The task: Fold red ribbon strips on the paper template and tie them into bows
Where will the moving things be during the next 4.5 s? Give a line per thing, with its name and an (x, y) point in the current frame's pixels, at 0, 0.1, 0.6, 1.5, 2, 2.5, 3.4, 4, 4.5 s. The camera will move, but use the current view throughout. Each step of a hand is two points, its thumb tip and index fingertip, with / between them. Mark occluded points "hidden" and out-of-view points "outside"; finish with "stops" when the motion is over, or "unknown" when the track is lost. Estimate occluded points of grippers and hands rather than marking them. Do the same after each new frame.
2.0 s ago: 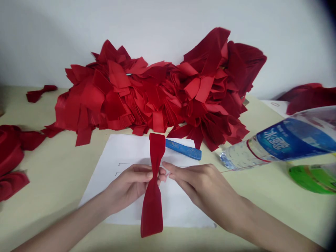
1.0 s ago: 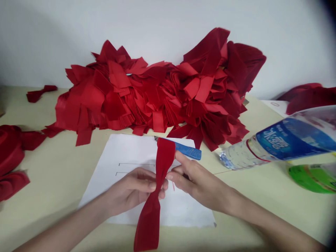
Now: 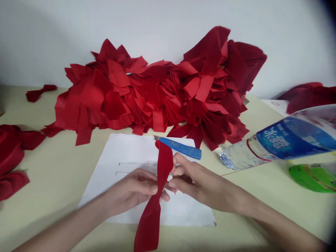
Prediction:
red ribbon bow: (158, 193) (158, 193) (158, 190) (159, 186) (158, 181) (160, 176) stops
thin red thread: (174, 190) (173, 192) hidden hidden (169, 173) (218, 173) (218, 173) (218, 172) (219, 170)
left hand: (160, 190)/(168, 187) (161, 190)/(168, 187) (160, 187)/(165, 184) (160, 183)/(165, 182) (161, 179)/(166, 177) (161, 173)/(164, 177) (162, 172)/(157, 183) (162, 176)/(159, 176) (162, 172)/(161, 178)
right hand: (171, 180)/(171, 177) (169, 182)/(172, 177) (168, 170)/(165, 170) (166, 177)/(168, 184) (170, 171)/(170, 178) (162, 173)/(166, 181) (163, 172)/(171, 183) (164, 171)/(170, 181) (164, 171)/(167, 178)

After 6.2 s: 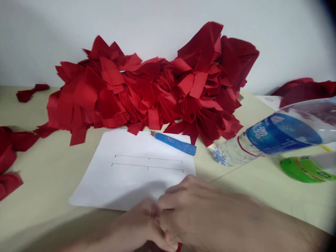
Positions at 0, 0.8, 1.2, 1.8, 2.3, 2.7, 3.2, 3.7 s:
red ribbon bow: (178, 248) (198, 234) (162, 194) (191, 234) (163, 195) (165, 205) (189, 240) (162, 195)
thin red thread: (223, 176) (234, 174) (240, 172) (182, 223) (173, 190) (175, 197) (184, 222) (173, 189)
left hand: (173, 248)/(169, 245) outside (164, 187)/(165, 188) outside/(179, 247) (165, 188)/(166, 186) (167, 199)/(172, 202) outside (166, 188)/(168, 191)
right hand: (171, 238)/(181, 248) (180, 225)/(179, 239) (176, 195)/(175, 206) (179, 207)/(180, 213) (176, 187)/(177, 199) (177, 203)/(176, 205) (182, 207)/(182, 215) (178, 191)/(179, 203)

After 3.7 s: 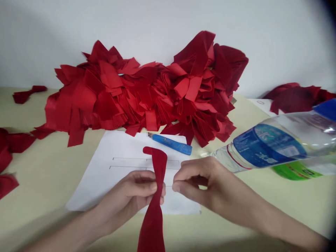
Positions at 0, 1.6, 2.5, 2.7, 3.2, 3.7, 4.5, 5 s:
red ribbon bow: (159, 192) (162, 196) (161, 196) (161, 196) (161, 181) (156, 178) (138, 168) (130, 162)
left hand: (162, 185)/(164, 189) (165, 184)/(168, 182) (163, 186)/(167, 185) (163, 188)/(169, 184) (161, 176)/(163, 177) (159, 177)/(158, 180) (142, 160)/(145, 167) (132, 150)/(134, 158)
right hand: (173, 188)/(175, 200) (165, 183)/(158, 187) (164, 187)/(163, 195) (165, 185)/(160, 187) (164, 181)/(167, 186) (161, 174)/(172, 179) (173, 139)/(172, 135) (162, 151)/(161, 144)

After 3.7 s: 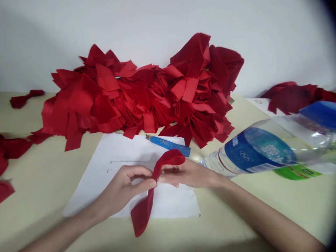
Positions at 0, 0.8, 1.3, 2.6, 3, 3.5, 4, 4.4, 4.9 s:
red ribbon bow: (154, 181) (136, 171) (127, 165) (133, 168) (132, 163) (138, 166) (142, 169) (145, 177) (147, 172)
blue utility knife: (169, 145) (165, 144) (167, 150) (160, 155) (168, 151) (172, 143) stops
left hand: (157, 180)/(156, 184) (139, 163)/(143, 170) (130, 154)/(132, 161) (137, 160)/(137, 167) (133, 155)/(134, 162) (140, 161)/(143, 168) (144, 165)/(148, 172) (147, 172)/(150, 178) (147, 169)/(146, 175)
right hand: (158, 177)/(169, 182) (170, 141)/(170, 136) (160, 153)/(159, 147) (155, 159)/(150, 156) (166, 153)/(162, 145) (160, 153)/(150, 150) (147, 163)/(148, 170) (147, 174)/(149, 177) (146, 172)/(151, 171)

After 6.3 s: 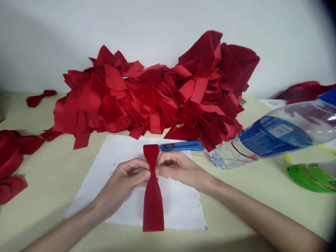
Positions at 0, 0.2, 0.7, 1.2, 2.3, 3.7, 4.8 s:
red ribbon bow: (153, 173) (152, 173) (149, 171) (150, 171) (150, 173) (158, 166) (149, 169)
left hand: (154, 170)/(150, 172) (153, 169)/(150, 170) (152, 169)/(149, 165) (155, 172)/(150, 168) (155, 173)/(159, 168) (129, 164)/(132, 164) (142, 195)/(136, 169)
right hand: (155, 171)/(159, 173) (155, 171)/(158, 172) (153, 169)/(152, 173) (152, 170)/(153, 175) (155, 171)/(155, 174) (182, 162)/(187, 163) (177, 177)/(171, 176)

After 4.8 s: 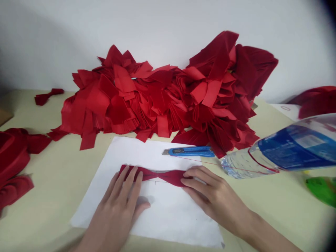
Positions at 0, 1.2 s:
right hand: (188, 186)/(180, 184) (194, 176)/(188, 176)

